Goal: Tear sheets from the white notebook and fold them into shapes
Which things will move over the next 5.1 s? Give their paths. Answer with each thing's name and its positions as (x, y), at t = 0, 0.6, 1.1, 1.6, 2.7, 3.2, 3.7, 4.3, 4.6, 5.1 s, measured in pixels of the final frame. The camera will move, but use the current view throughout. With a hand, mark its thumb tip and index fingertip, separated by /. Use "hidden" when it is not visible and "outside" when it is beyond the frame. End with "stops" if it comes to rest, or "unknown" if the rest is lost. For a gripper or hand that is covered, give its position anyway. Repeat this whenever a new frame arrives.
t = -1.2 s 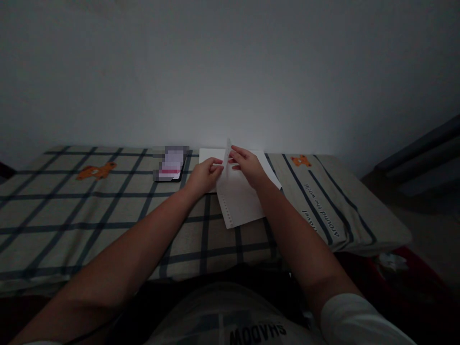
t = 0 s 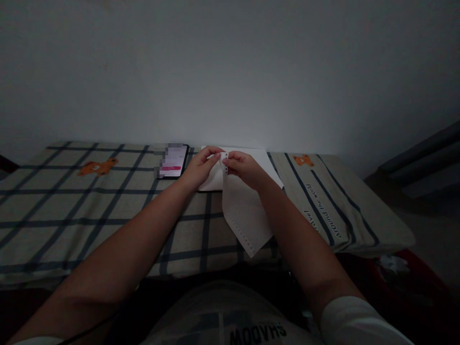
left hand: (221, 156)/(223, 156) (223, 159)/(222, 162) (222, 159)/(220, 162) (225, 161)/(221, 164) (224, 163)/(221, 165) stops

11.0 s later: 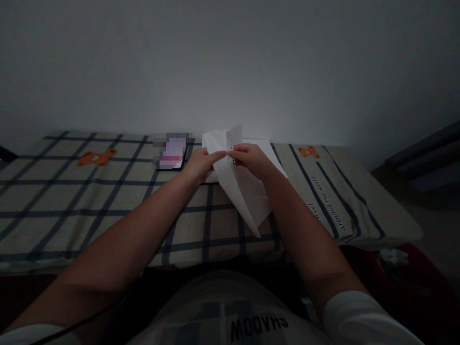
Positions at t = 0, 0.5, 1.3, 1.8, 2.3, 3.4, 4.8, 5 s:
left hand: (229, 153)/(227, 151) (226, 152)/(225, 150) (227, 155)/(225, 153) (223, 145)/(223, 148) unknown
right hand: (225, 154)/(230, 159) (225, 155)/(229, 159) (225, 155)/(230, 159) (225, 154)/(224, 155) (226, 145)/(227, 147) (224, 151)/(228, 155) (223, 154)/(226, 154) (223, 155)/(227, 156)

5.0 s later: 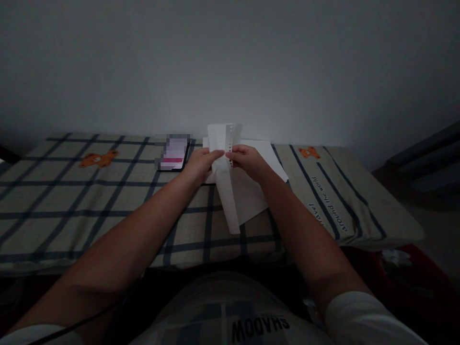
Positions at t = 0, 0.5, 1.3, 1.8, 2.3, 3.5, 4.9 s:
white loose-leaf paper sheet: (234, 178) (234, 178) (234, 176) (233, 174) (234, 172) (233, 170) (232, 167)

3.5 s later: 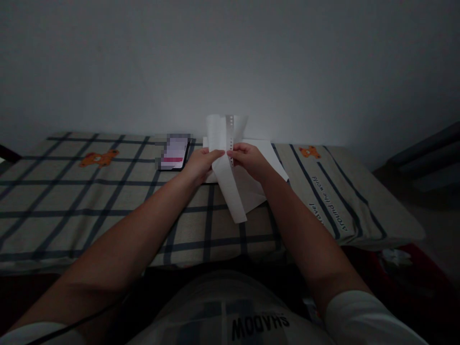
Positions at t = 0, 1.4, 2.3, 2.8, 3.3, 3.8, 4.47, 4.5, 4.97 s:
white loose-leaf paper sheet: (233, 170) (232, 166) (232, 165) (231, 163) (231, 163) stops

